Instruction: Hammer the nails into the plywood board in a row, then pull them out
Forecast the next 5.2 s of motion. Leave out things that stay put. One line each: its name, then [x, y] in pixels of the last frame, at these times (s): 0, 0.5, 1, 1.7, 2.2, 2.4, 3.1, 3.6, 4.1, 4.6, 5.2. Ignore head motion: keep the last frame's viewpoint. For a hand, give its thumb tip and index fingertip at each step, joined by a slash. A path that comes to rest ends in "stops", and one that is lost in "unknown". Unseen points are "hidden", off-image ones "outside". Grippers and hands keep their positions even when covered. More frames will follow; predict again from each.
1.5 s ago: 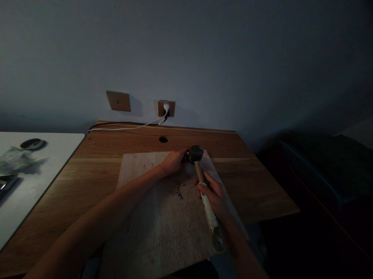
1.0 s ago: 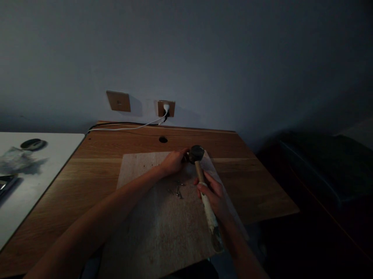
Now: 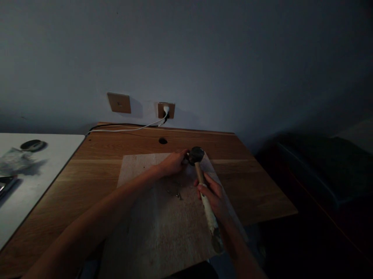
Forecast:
left hand: [184, 164]/[191, 156] [175, 191]/[175, 184] [172, 170]/[174, 169] [176, 162]/[181, 163] [180, 164]/[184, 159] stops

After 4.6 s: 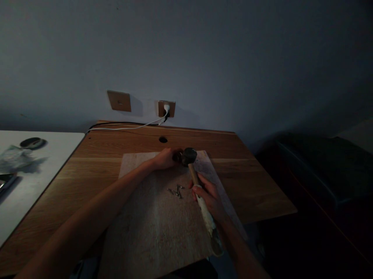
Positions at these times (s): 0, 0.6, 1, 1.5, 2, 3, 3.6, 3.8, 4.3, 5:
hammer with wooden handle: [200, 197] [204, 187] [214, 183] [202, 190] [206, 188] [208, 206] stops
small metal nail: hidden hidden hidden hidden hidden hidden [170, 152] [173, 153] [173, 156] [174, 158]
left hand: [179, 164]/[185, 156] [179, 163]/[184, 157] [179, 163]/[184, 156] [178, 164]/[184, 157] [178, 164]/[184, 157] [179, 191]/[180, 188] [169, 157]/[171, 156] [171, 159]/[175, 155] [173, 161]/[173, 160] [173, 163]/[175, 161]
right hand: [193, 185]/[190, 185] [200, 180]/[194, 178] [209, 175]/[203, 171] [194, 178]/[192, 165] [198, 177]/[197, 163] [199, 192]/[200, 180] stops

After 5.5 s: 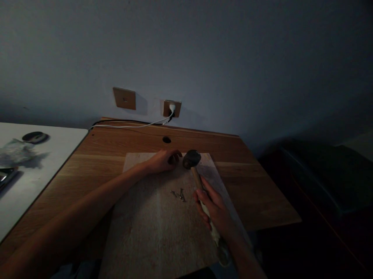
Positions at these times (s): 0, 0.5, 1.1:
right hand: [196, 189]/[195, 175] [188, 184]/[187, 170] [189, 184]/[189, 170]

